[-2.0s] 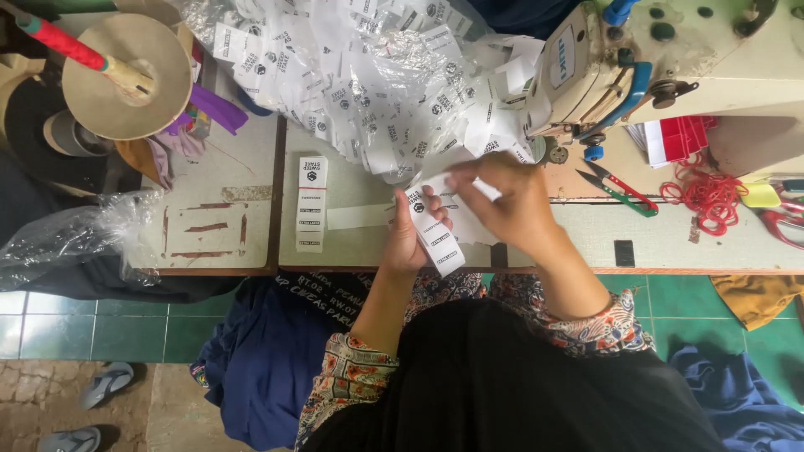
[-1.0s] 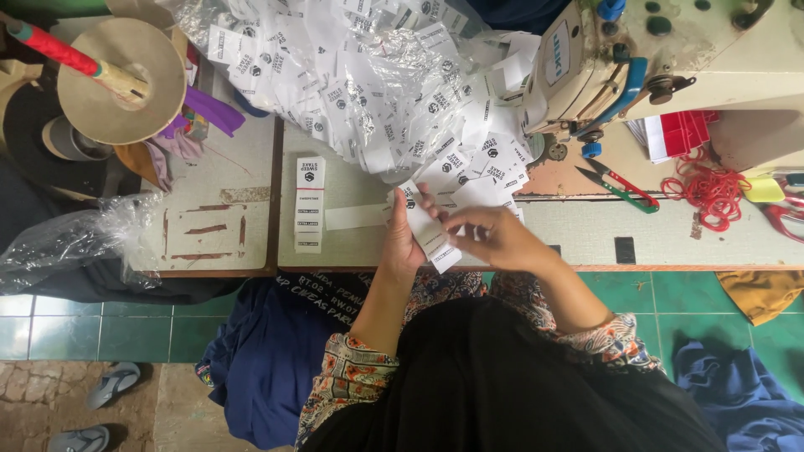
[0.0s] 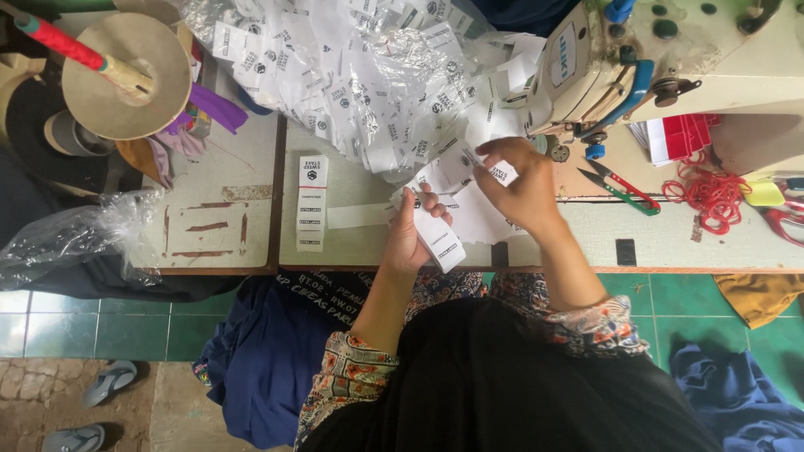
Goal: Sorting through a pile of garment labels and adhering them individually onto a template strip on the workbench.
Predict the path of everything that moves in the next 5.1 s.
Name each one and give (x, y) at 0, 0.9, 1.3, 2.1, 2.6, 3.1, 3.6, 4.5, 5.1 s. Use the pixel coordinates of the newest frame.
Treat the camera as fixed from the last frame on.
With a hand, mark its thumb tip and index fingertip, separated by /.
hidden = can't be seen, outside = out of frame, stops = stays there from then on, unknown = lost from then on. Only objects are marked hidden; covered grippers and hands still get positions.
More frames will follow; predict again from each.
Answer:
white garment label: (498, 168) (427, 215) hidden hidden hidden hidden hidden hidden hidden
left hand: (408, 190)/(428, 189) (401, 188)/(439, 190) (428, 196)/(436, 195) (400, 187)/(434, 188) (398, 188)/(434, 189) (393, 193)/(433, 188) (431, 200)/(435, 199) (409, 192)/(426, 190) (404, 192)/(441, 183)
right hand: (477, 165)/(484, 169) (437, 185)/(415, 177) (480, 173)/(467, 169) (475, 198)/(467, 199) (472, 153)/(468, 158) (443, 237)/(440, 239) (387, 199)/(387, 184) (480, 201)/(481, 199) (442, 231)/(444, 234)

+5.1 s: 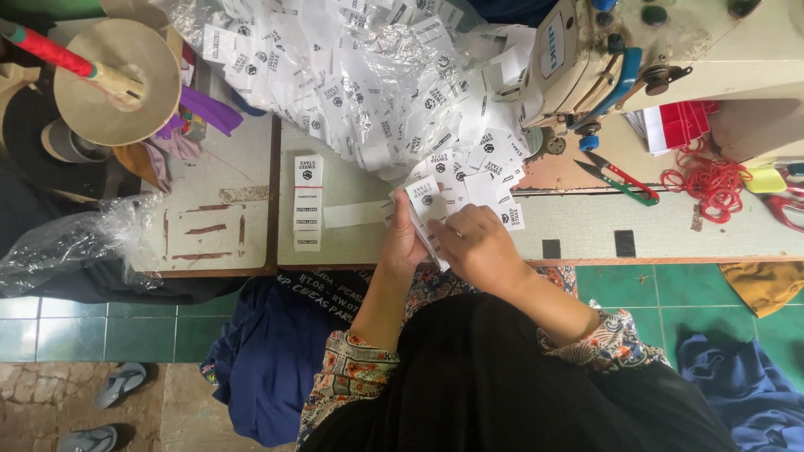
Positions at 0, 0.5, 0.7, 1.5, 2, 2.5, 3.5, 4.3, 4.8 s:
stack of white garment labels: (427, 226) (426, 227) (430, 229) (427, 225) (423, 231) (426, 225) (416, 213) stops
left hand: (400, 190)/(437, 179) (407, 193)/(429, 180) (413, 189)/(425, 184) (396, 190)/(420, 185) (398, 189)/(437, 177) (393, 190)/(423, 178) (374, 190)/(409, 167) (370, 187)/(393, 169) (369, 187)/(393, 170)
right hand: (437, 228)/(439, 231) (423, 249)/(421, 238) (489, 185)/(481, 177) (483, 189)/(489, 180) (423, 206)/(420, 196) (440, 247)/(428, 203) (423, 244)/(415, 209) (451, 252)/(417, 219) (433, 251)/(408, 216)

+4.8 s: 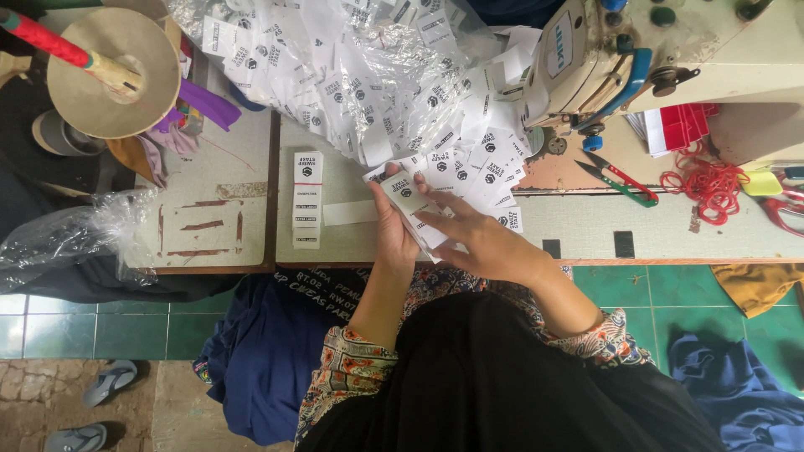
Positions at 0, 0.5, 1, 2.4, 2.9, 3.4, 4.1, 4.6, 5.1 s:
stack of white garment labels: (415, 212) (413, 212) (413, 216) (420, 219) (419, 215) (426, 219) (421, 220) (430, 221) (428, 223)
left hand: (371, 184)/(395, 167) (368, 184)/(395, 168) (371, 183)/(395, 168) (386, 181)/(399, 165) (385, 181)/(411, 160) (412, 188)/(416, 181) (375, 183)/(424, 168) (422, 192)/(426, 183) (433, 200)/(428, 180)
right hand: (437, 250)/(413, 215) (420, 245)/(413, 218) (426, 250)/(411, 227) (432, 212)/(441, 198) (427, 218)/(433, 184) (452, 181)/(453, 156) (427, 212)/(417, 186) (476, 166)/(475, 157) (494, 188)/(511, 168)

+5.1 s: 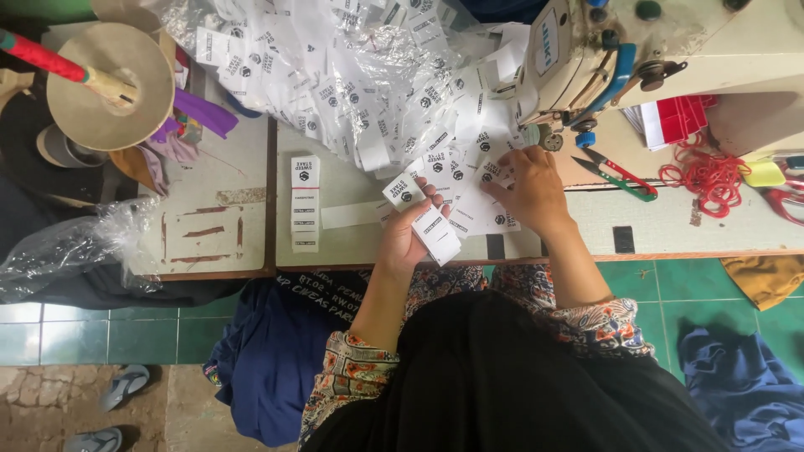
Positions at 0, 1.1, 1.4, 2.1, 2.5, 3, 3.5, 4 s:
white garment label: hidden hidden hidden (455, 143) (422, 224) hidden hidden hidden
left hand: (431, 199)/(425, 180) (406, 187)/(430, 184) (426, 197)/(433, 200) (409, 188)/(423, 190) (388, 185)/(424, 185) (379, 184)/(428, 183) (390, 186)/(420, 189) (389, 188)/(418, 190)
right hand: (491, 186)/(507, 164) (408, 182)/(396, 176) (399, 181)/(387, 189) (448, 159)/(450, 153) (432, 199)/(428, 202) (409, 183)/(413, 183) (470, 179)/(481, 174) (466, 190)/(476, 178)

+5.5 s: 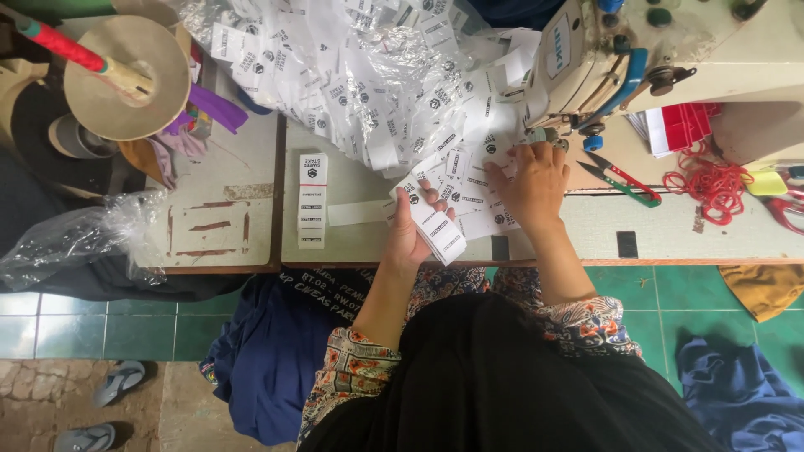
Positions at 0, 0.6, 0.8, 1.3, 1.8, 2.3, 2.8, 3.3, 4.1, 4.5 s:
stack of white garment labels: (430, 222) (430, 220) (425, 217) (421, 219) (432, 221) (432, 221) (433, 222) (432, 223) (430, 220) (411, 204)
white garment label: (500, 161) (452, 192) hidden hidden hidden hidden hidden hidden hidden hidden
left hand: (400, 190)/(426, 188) (388, 192)/(423, 188) (378, 193)/(427, 174) (400, 185)/(420, 176) (419, 189)/(422, 181) (417, 188)/(423, 182) (417, 188)/(424, 183) (418, 187)/(425, 182) (398, 187)/(424, 179) (391, 191)/(421, 176)
right hand: (495, 168)/(513, 158) (449, 189)/(459, 174) (423, 212)/(430, 193) (420, 206)/(430, 190) (501, 163)/(505, 160) (497, 180)/(518, 163) (489, 176)/(511, 161) (499, 171)/(506, 162) (491, 175)/(486, 161) (426, 214)/(422, 214)

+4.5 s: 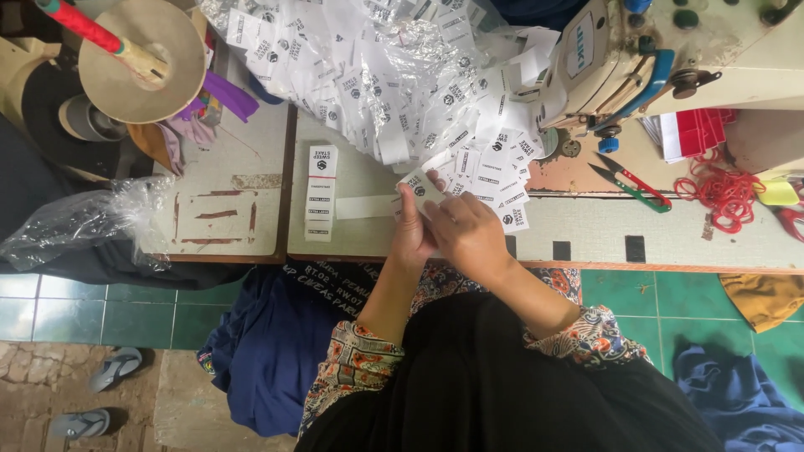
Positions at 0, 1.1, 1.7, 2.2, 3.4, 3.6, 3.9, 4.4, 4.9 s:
stack of white garment labels: (421, 201) (439, 217) (441, 217) (442, 220) (436, 218) (440, 217) (441, 221) (440, 218) (426, 212)
white garment label: hidden (506, 149) (499, 156) (440, 178) hidden hidden hidden hidden hidden
left hand: (401, 187)/(431, 174) (430, 186)/(434, 181) (432, 185)/(436, 181) (396, 177)/(443, 166) (430, 185)/(435, 178) (433, 187)/(436, 177) (424, 185)/(437, 178) (406, 185)/(435, 180) (383, 190)/(428, 173)
right hand: (436, 211)/(432, 211) (484, 176)/(514, 177) (488, 173)/(502, 172) (442, 200)/(433, 184) (448, 209)/(453, 211) (503, 176)/(507, 174) (504, 186)/(524, 170) (517, 166)/(517, 156) (438, 204)/(441, 201)

